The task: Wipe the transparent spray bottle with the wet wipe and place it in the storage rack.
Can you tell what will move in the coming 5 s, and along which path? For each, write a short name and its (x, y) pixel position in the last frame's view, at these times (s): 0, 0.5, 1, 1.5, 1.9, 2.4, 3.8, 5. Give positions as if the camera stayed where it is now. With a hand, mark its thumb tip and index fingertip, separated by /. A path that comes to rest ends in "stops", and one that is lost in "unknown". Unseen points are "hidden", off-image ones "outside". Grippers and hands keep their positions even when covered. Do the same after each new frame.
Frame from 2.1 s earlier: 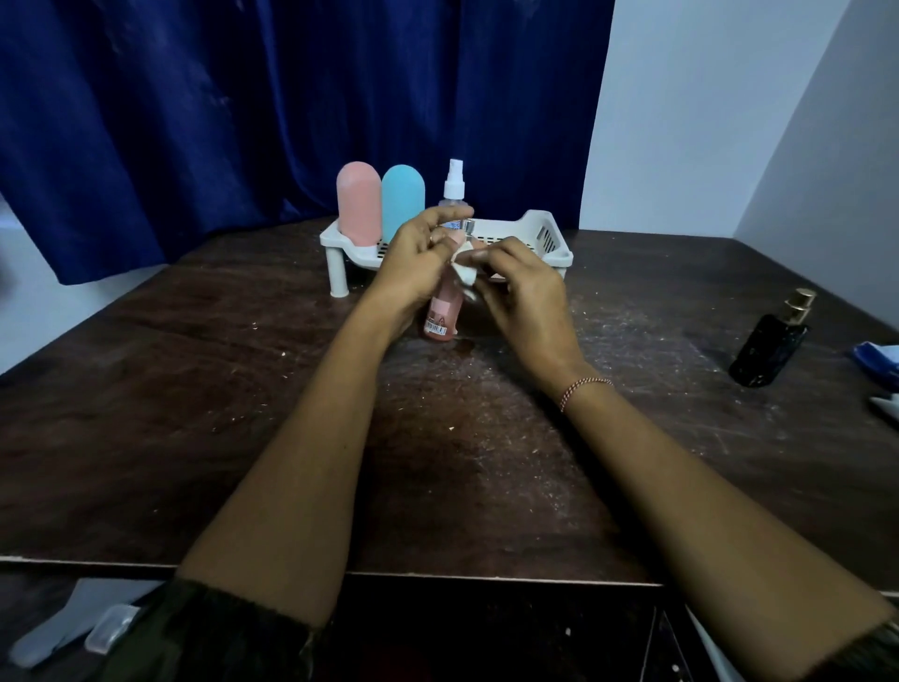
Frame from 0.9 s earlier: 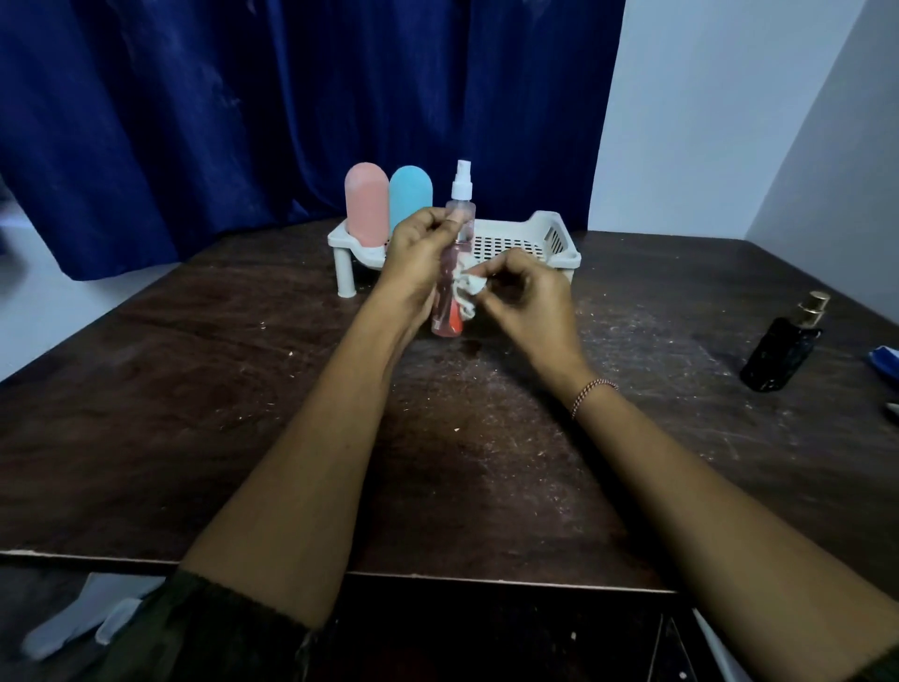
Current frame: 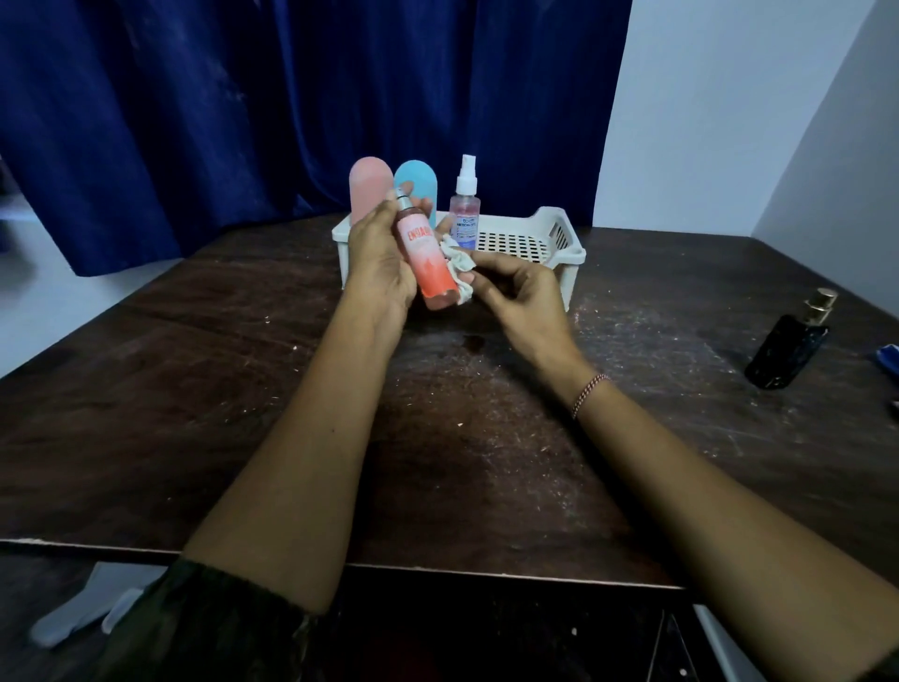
transparent spray bottle with coral label and silver nozzle: (424, 253) (401, 247) (414, 247) (423, 245) (458, 238) (472, 263) (481, 248) (460, 229)
crumpled white wet wipe: (459, 267) (439, 268) (447, 271) (450, 273) (455, 271) (512, 219) (542, 236) (457, 288)
left hand: (398, 196)/(414, 193) (372, 215)/(384, 218) (381, 204)/(414, 221) (405, 194)/(437, 205) (456, 199)/(472, 222) (482, 224)/(488, 245) (507, 252)/(516, 234) (448, 194)/(481, 210)
right hand: (462, 278)/(461, 249) (425, 290)/(440, 244) (456, 278)/(452, 262) (458, 280)/(455, 263) (469, 269)/(457, 254) (517, 250)/(510, 215) (544, 228)/(522, 236) (465, 293)/(460, 276)

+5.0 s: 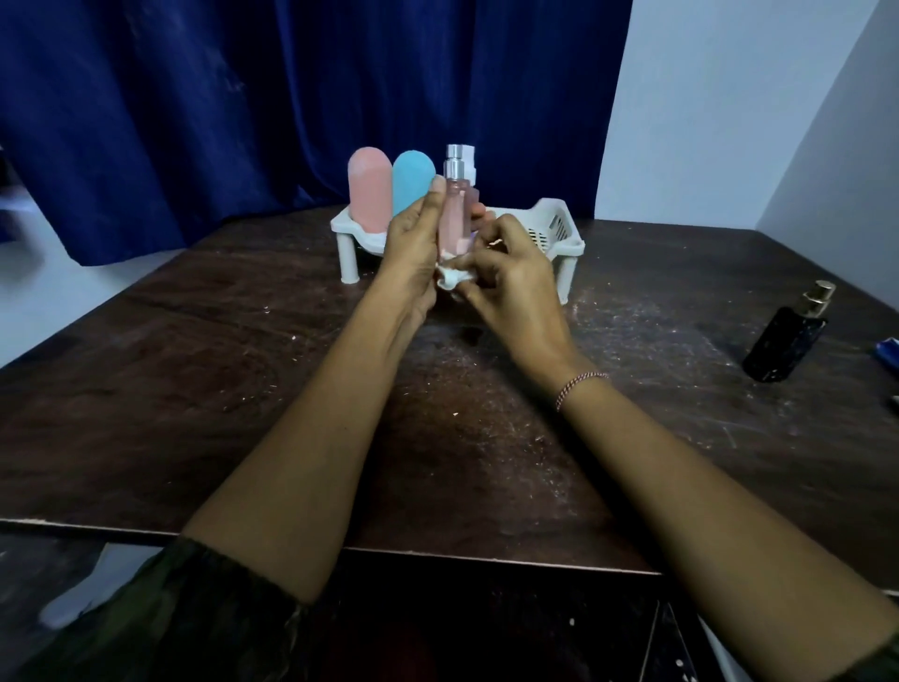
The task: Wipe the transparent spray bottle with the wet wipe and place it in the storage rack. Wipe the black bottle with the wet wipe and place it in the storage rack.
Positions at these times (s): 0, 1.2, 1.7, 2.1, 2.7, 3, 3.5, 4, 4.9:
transparent spray bottle with coral label and silver nozzle: (454, 215) (455, 219) (463, 219) (486, 218) (519, 185) (500, 189) (494, 199) stops
crumpled white wet wipe: (452, 276) (454, 301) (472, 328) stops
left hand: (443, 181)/(477, 198) (448, 185)/(476, 197) (460, 189)/(473, 189) (476, 194)/(486, 186) (492, 195)/(503, 187) (473, 189)/(497, 192) (453, 180)/(488, 190) (486, 183)/(499, 201) (750, 281)/(753, 250)
right hand: (460, 281)/(455, 264) (467, 302)/(460, 286) (466, 296)/(474, 291) (489, 251)/(526, 222) (504, 201)/(532, 164) (488, 202)/(509, 172) (496, 197)/(519, 170) (494, 217)/(537, 158) (831, 248)/(814, 225)

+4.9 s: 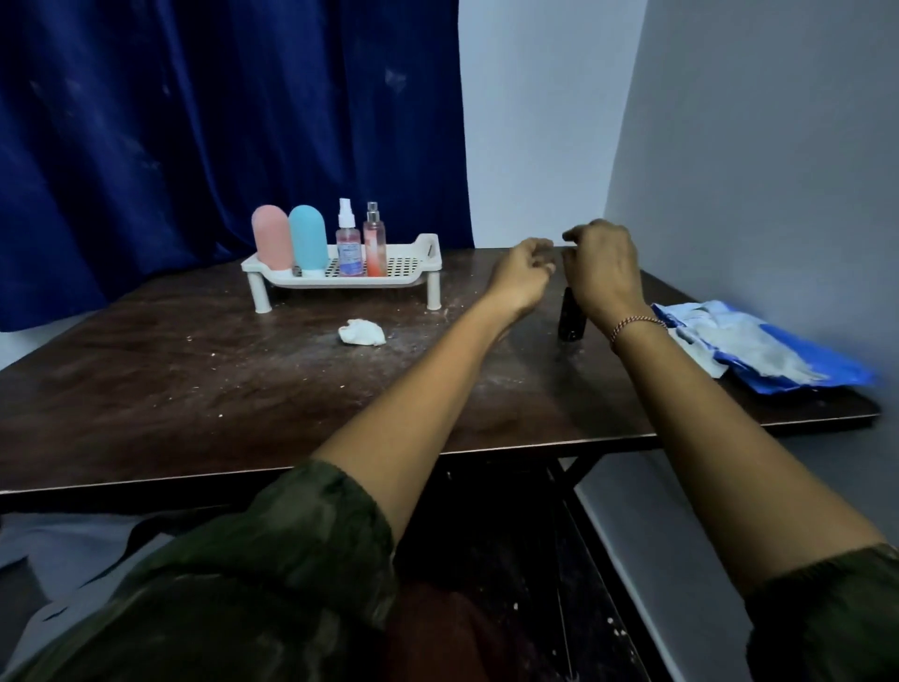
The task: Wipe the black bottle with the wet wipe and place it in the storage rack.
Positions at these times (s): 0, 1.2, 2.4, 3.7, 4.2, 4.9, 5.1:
crumpled white wet wipe: (361, 332) (361, 332) (361, 332) (345, 285) (347, 298) (338, 312) (340, 302)
black bottle with gold nozzle: (573, 304) (497, 289) (347, 293) (348, 308) stops
left hand: (542, 273)/(545, 254) (496, 287)/(492, 260) (354, 282)/(345, 264) (348, 265)/(343, 267) stops
right hand: (579, 247)/(573, 234) (505, 261)/(503, 243) (360, 310)/(363, 299) (359, 290)/(351, 281) (359, 304)/(352, 290) (348, 312)/(344, 300) (351, 312)/(348, 302)

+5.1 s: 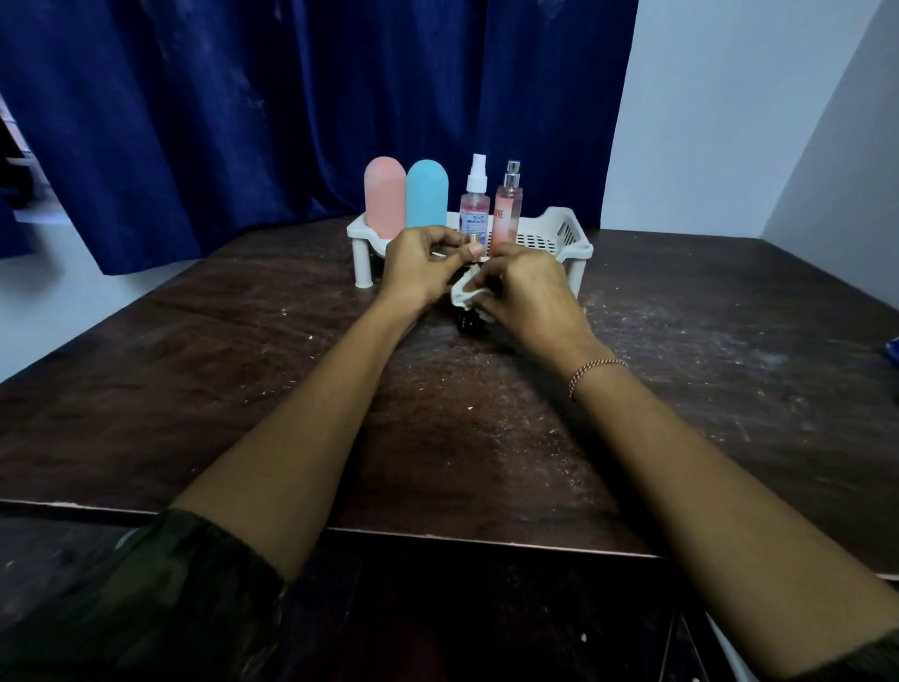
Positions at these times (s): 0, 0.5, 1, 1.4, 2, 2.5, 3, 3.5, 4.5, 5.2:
crumpled white wet wipe: (466, 288) (462, 307) (466, 291) (477, 266) (476, 266) (470, 265) (464, 285) (457, 285) (445, 322) (472, 272)
black bottle with gold nozzle: (469, 301) (466, 285) (465, 295) (464, 296) (459, 296) (461, 296) (460, 298) (459, 295) (452, 287) (453, 296)
left hand: (478, 244)/(468, 245) (476, 243)/(467, 243) (475, 244)/(471, 243) (470, 246)/(474, 240) (468, 248)/(480, 243) (469, 248)/(474, 240) (463, 249)/(474, 244) (459, 248)/(466, 244) (448, 243)/(466, 242) (466, 237)/(485, 249)
right hand: (476, 302)/(472, 287) (471, 313)/(469, 300) (477, 294)/(474, 281) (497, 266)/(488, 255) (490, 271)/(480, 258) (479, 274)/(476, 258) (476, 290)/(473, 274) (469, 291)/(466, 279) (458, 327)/(451, 316) (486, 272)/(480, 262)

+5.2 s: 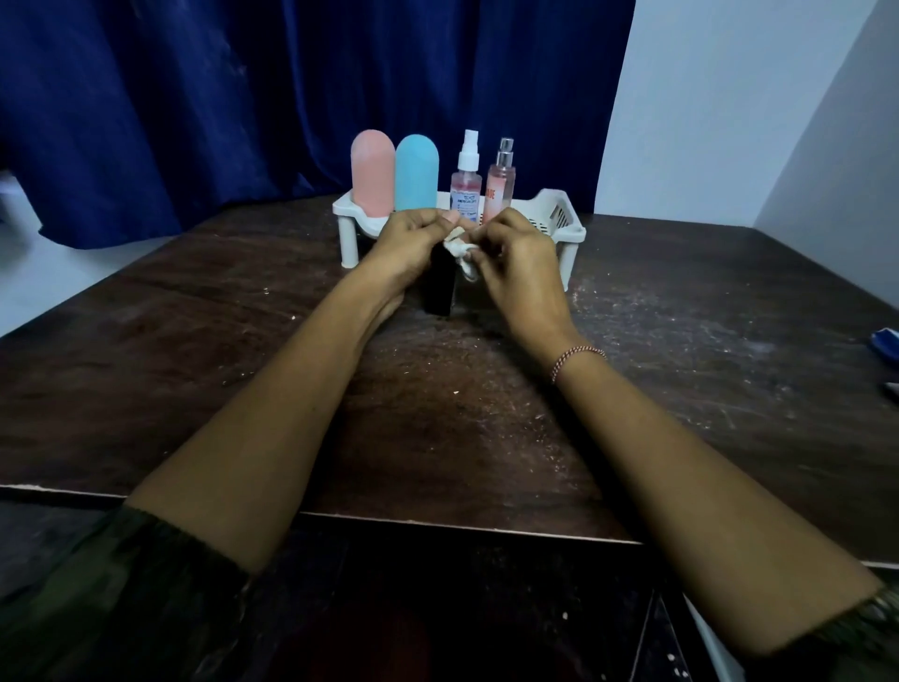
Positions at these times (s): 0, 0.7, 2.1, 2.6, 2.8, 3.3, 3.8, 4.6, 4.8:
crumpled white wet wipe: (461, 250) (455, 259) (443, 268) (437, 304) (430, 303) (446, 276) (445, 273) (459, 259) (459, 259)
left hand: (455, 214)/(475, 227) (452, 217)/(475, 226) (436, 215)/(460, 225) (433, 214)/(457, 224) (429, 215)/(455, 223) (437, 215)/(462, 228) (444, 218)/(465, 227) (451, 219)/(462, 231) (456, 215)/(467, 235)
right hand: (475, 251)/(469, 241) (452, 269)/(457, 245) (447, 271)/(446, 257) (442, 297)/(438, 281) (435, 302)/(429, 286) (450, 278)/(448, 259) (452, 267)/(447, 251) (465, 256)/(463, 245) (472, 258)/(467, 246)

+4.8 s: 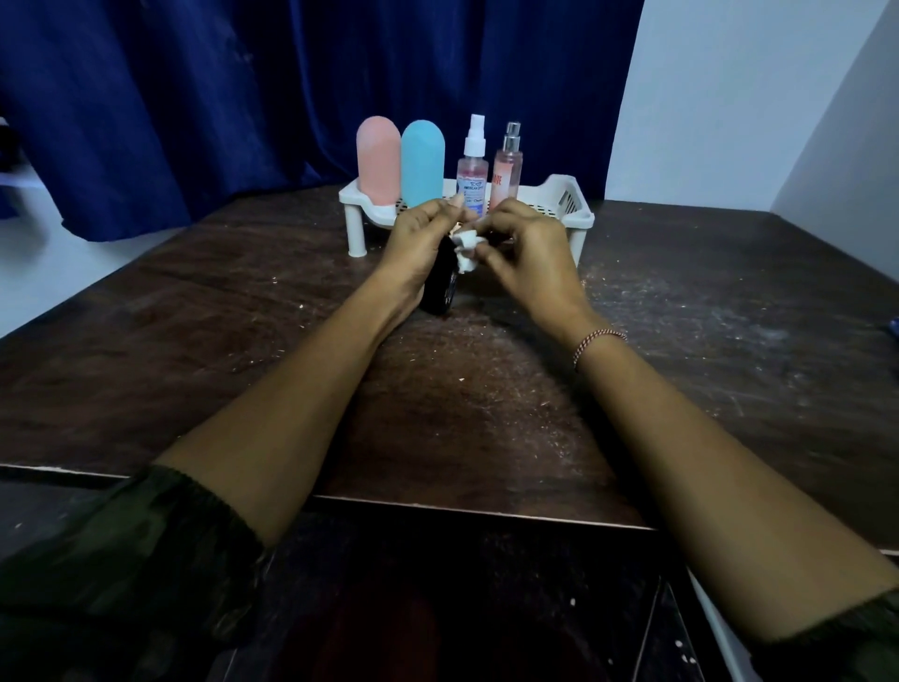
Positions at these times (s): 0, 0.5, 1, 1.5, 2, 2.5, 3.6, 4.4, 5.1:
crumpled white wet wipe: (465, 247) (455, 267) (455, 257) (457, 293) (453, 268) (449, 306) (444, 287) (439, 283) (456, 243)
left hand: (462, 203)/(473, 223) (449, 200)/(462, 220) (443, 197)/(459, 217) (439, 200)/(461, 219) (434, 198)/(455, 215) (433, 197)/(453, 216) (441, 193)/(458, 214) (451, 196)/(469, 214) (458, 200)/(481, 217)
right hand: (478, 246)/(473, 234) (461, 265)/(460, 253) (455, 264)/(460, 247) (460, 287)/(456, 275) (451, 273)/(455, 262) (452, 309)/(452, 299) (440, 294)/(443, 285) (444, 282)/(443, 267) (470, 235)/(463, 223)

